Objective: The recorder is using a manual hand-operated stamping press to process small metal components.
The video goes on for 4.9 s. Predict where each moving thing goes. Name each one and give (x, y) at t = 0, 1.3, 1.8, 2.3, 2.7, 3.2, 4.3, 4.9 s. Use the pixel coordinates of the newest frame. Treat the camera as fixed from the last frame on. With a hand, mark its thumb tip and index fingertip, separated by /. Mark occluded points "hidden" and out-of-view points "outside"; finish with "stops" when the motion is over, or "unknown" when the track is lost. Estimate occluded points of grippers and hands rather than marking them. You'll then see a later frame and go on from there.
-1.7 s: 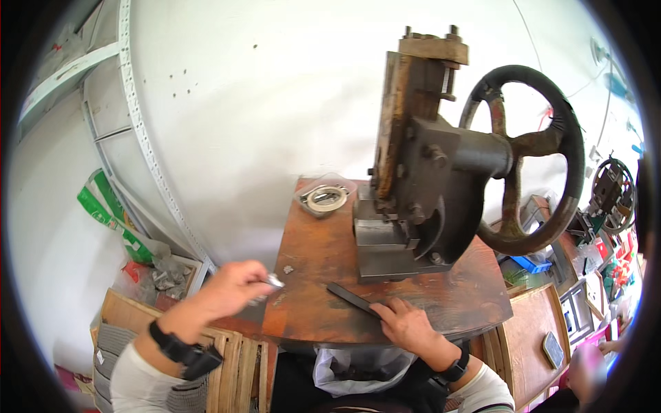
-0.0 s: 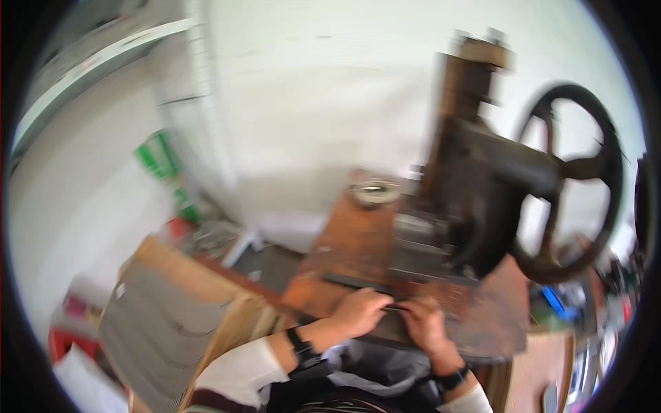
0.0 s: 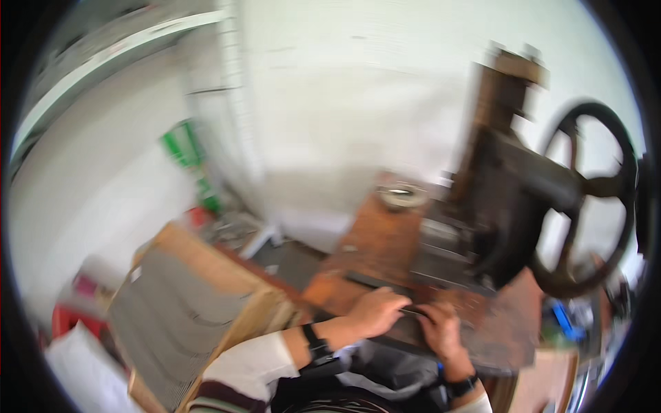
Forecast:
bundle of curved metal strips: (412, 310) (414, 312) (414, 312) (415, 312) (415, 311) (413, 311) (401, 324) (404, 312)
left hand: (400, 317)/(405, 304) (153, 253)/(151, 252) (157, 243)/(153, 242) (157, 247)/(153, 243) (166, 244)/(163, 242) (166, 251)/(164, 243) (397, 305)/(396, 303) (394, 320)/(402, 302)
right hand: (420, 319)/(420, 309) (427, 312)/(426, 307) (427, 313)/(427, 308) (427, 314)/(428, 307) (428, 314)/(429, 307) (427, 314)/(427, 307) (409, 330)/(408, 325) (407, 320)/(411, 305)

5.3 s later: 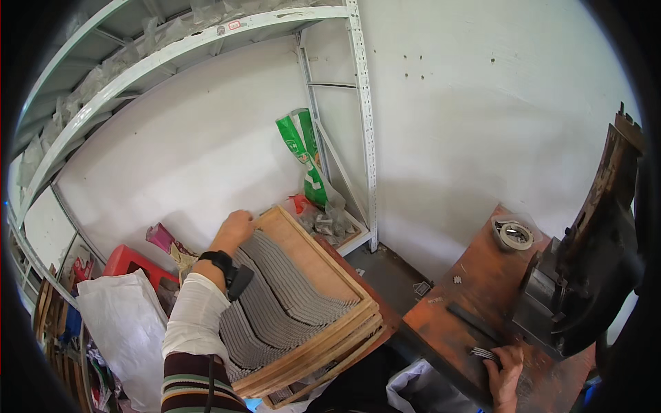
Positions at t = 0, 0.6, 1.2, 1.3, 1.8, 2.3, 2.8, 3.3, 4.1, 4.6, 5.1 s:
bundle of curved metal strips: (483, 354) (488, 356) (489, 357) (488, 357) (474, 356) (475, 365) (479, 361) (479, 357) (482, 359) (477, 358) (534, 297)
left hand: (253, 224)/(249, 220) (250, 235)/(255, 231) (263, 231)/(262, 226) (264, 230)/(261, 224) (359, 225)/(362, 217) (485, 352)/(486, 343) (472, 367)/(493, 346) (468, 362)/(498, 331) (471, 365)/(498, 339) (466, 361)/(484, 343) (530, 302)/(537, 280)
right hand: (487, 364)/(495, 355) (494, 361)/(500, 351) (495, 361)/(501, 351) (497, 360)/(501, 351) (480, 362)/(485, 351) (479, 373)/(492, 356) (479, 372)/(497, 351) (476, 372)/(493, 342) (465, 376)/(510, 345) (480, 369)/(492, 350) (540, 311)/(556, 300)

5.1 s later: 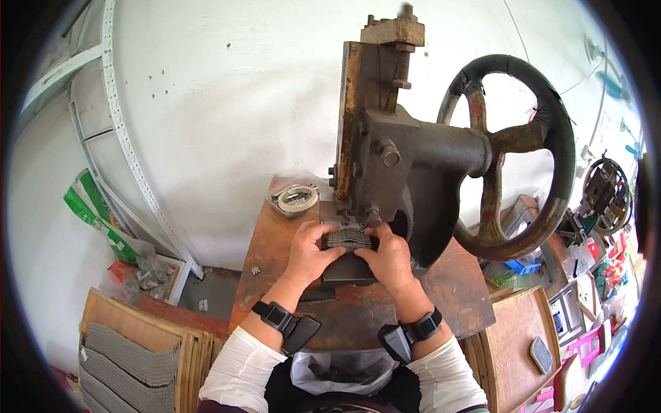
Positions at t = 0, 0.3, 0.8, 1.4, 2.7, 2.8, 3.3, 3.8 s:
flat dark metal bar: (318, 294) (318, 294) (318, 294) (318, 294) (305, 295) (278, 280) (344, 234) (340, 227)
bundle of curved metal strips: (347, 240) (348, 240) (346, 255) (344, 321) (343, 224) (344, 223) (350, 221) (348, 219)
left hand: (341, 249)/(333, 227) (341, 252)/(340, 231) (339, 267)/(338, 244) (336, 331)/(338, 309) (291, 305)/(285, 288) (263, 292)/(255, 283) (341, 237)/(320, 229) (347, 232)/(324, 220)
right hand: (359, 251)/(369, 231) (363, 250)/(367, 232) (364, 264)/(358, 236) (357, 331)/(351, 310) (367, 228)/(371, 233) (367, 227)/(371, 231) (375, 237)/(378, 234) (397, 261)/(398, 257)

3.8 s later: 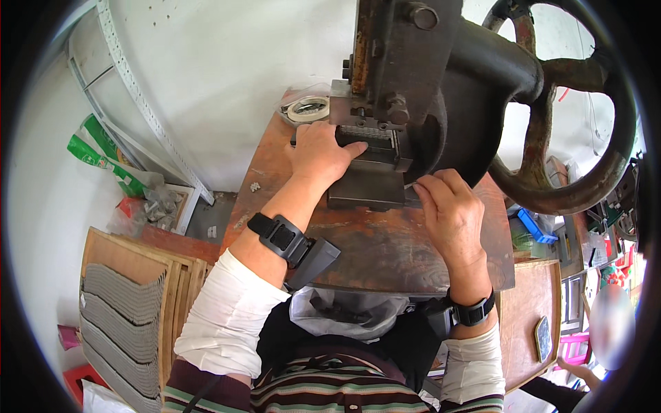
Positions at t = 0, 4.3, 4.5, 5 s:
flat dark metal bar: (356, 142) (287, 214) stops
bundle of curved metal strips: (367, 133) (367, 133) (364, 136) (341, 160)
left hand: (365, 147)/(339, 132) (309, 183)/(283, 160) (363, 144)/(346, 120) (346, 174)/(333, 165)

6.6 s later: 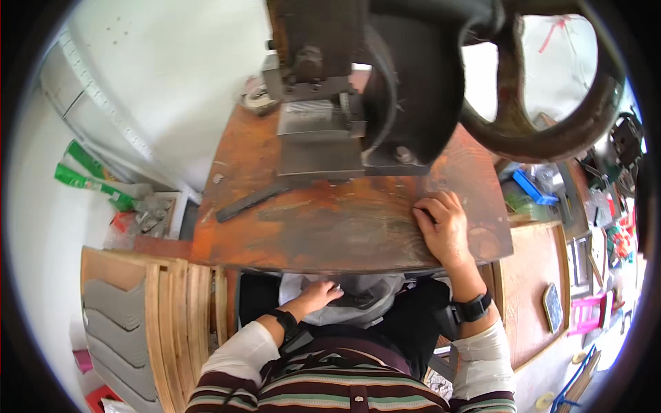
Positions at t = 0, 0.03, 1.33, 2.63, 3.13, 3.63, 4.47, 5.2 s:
bundle of curved metal strips: hidden hidden hidden hidden (100, 287) (84, 260) (329, 229) (321, 229)
left hand: (342, 297)/(337, 295) (345, 300)/(338, 296) (282, 288)/(291, 277) (100, 294)/(97, 291) (100, 297)/(96, 294) (82, 269)/(80, 264) (316, 244)/(318, 219) unknown
right hand: (422, 212)/(423, 208) (422, 212)/(424, 208) (391, 395)/(392, 394) (342, 316)/(338, 316) (341, 324)/(334, 319) (337, 326)/(329, 321) (337, 241)/(332, 212) (300, 217)/(299, 200)

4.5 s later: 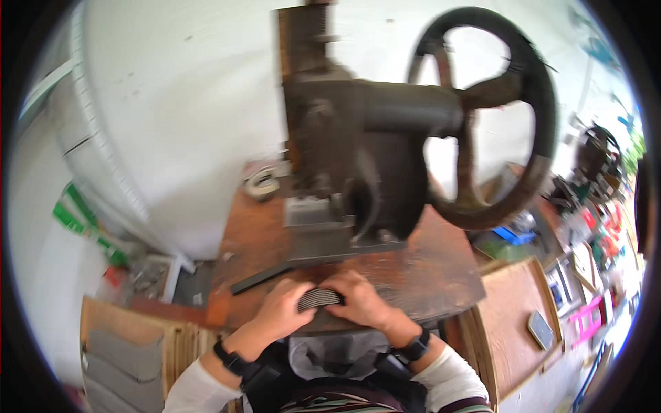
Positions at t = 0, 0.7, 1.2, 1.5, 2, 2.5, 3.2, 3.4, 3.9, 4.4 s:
flat dark metal bar: (260, 279) (260, 279) (260, 279) (260, 279) (260, 279) (248, 269) (232, 254) (282, 228) (303, 210) (304, 212)
black press handwheel: (480, 114) (480, 114) (480, 114) (480, 114) (480, 114) (480, 114) (480, 114) (480, 114) (480, 114) (482, 99)
bundle of curved metal strips: (319, 299) (312, 299) (307, 299) (304, 299) (299, 221) (300, 201) (301, 203) (299, 205) (300, 200) (300, 200)
right hand: (327, 308)/(320, 285) (292, 291)/(289, 275) (294, 293)/(292, 277) (320, 308)/(311, 286) (316, 240)/(324, 217) (324, 208)/(333, 211) (334, 207)/(331, 201) (337, 212)/(331, 202) (398, 223)/(395, 216) (504, 14)/(498, 30)

